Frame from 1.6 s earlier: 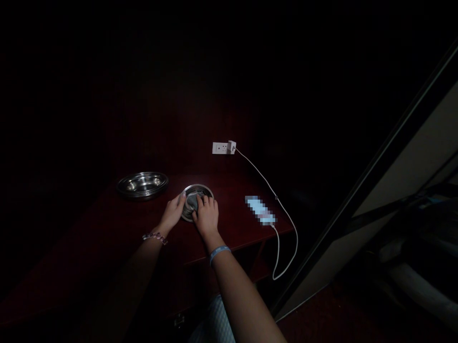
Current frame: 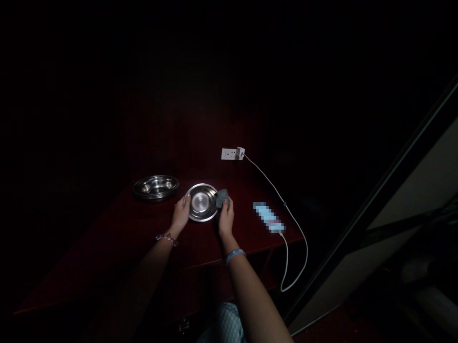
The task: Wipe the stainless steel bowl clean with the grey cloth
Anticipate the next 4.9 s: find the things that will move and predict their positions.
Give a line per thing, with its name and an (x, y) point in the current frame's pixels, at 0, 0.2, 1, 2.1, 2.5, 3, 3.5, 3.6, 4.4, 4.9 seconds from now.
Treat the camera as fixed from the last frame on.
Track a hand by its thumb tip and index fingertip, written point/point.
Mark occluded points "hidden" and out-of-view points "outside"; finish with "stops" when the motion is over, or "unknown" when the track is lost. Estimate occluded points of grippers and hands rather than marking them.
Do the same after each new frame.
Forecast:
grey cloth: (222, 197) (218, 199) (218, 202) (224, 202) (225, 202) (220, 205) stops
left hand: (189, 194)/(194, 194) (189, 194)/(194, 194) (193, 195)/(197, 193) (204, 202)/(201, 190) (212, 216)/(212, 201) (204, 203)/(204, 201) (204, 206)/(205, 203) (204, 207)/(205, 202) (199, 202)/(201, 192) (209, 212)/(212, 205)
right hand: (226, 200)/(224, 195) (221, 200)/(220, 196) (214, 204)/(216, 201) (218, 203)/(220, 201) stops

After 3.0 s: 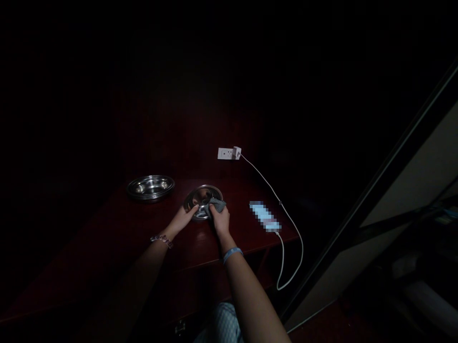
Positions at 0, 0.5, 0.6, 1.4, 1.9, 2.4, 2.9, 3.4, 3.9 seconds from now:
left hand: (200, 203)/(200, 201) (200, 206)/(202, 203) (200, 207)/(202, 202) (195, 202)/(197, 192) (206, 212)/(208, 205) (191, 198)/(195, 198) (205, 209)/(197, 194) (198, 207)/(195, 192) (196, 202)/(196, 193)

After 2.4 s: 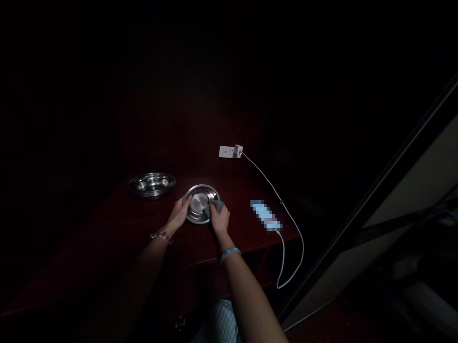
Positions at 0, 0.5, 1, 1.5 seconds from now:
small round stainless steel bowl: (201, 204) (210, 198) (206, 198) (204, 200)
left hand: (192, 195)/(196, 196) (206, 206)/(198, 191) (199, 204)/(196, 189) (196, 199)/(196, 190)

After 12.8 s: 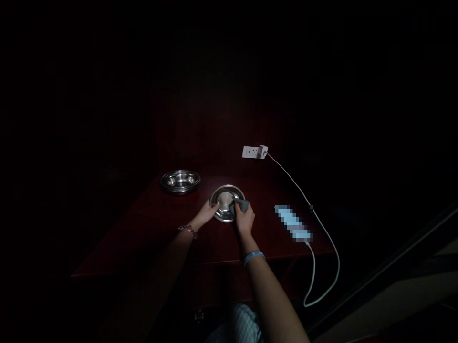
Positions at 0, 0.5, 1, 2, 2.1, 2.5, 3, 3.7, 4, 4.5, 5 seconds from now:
left hand: (221, 202)/(220, 197) (226, 202)/(228, 199) (224, 207)/(225, 208) (223, 206)/(226, 202) (224, 205)/(225, 199) (230, 212)/(226, 195) (223, 205)/(224, 198) (228, 207)/(226, 196) (220, 203)/(219, 194) (226, 203)/(222, 191) (221, 204)/(221, 192)

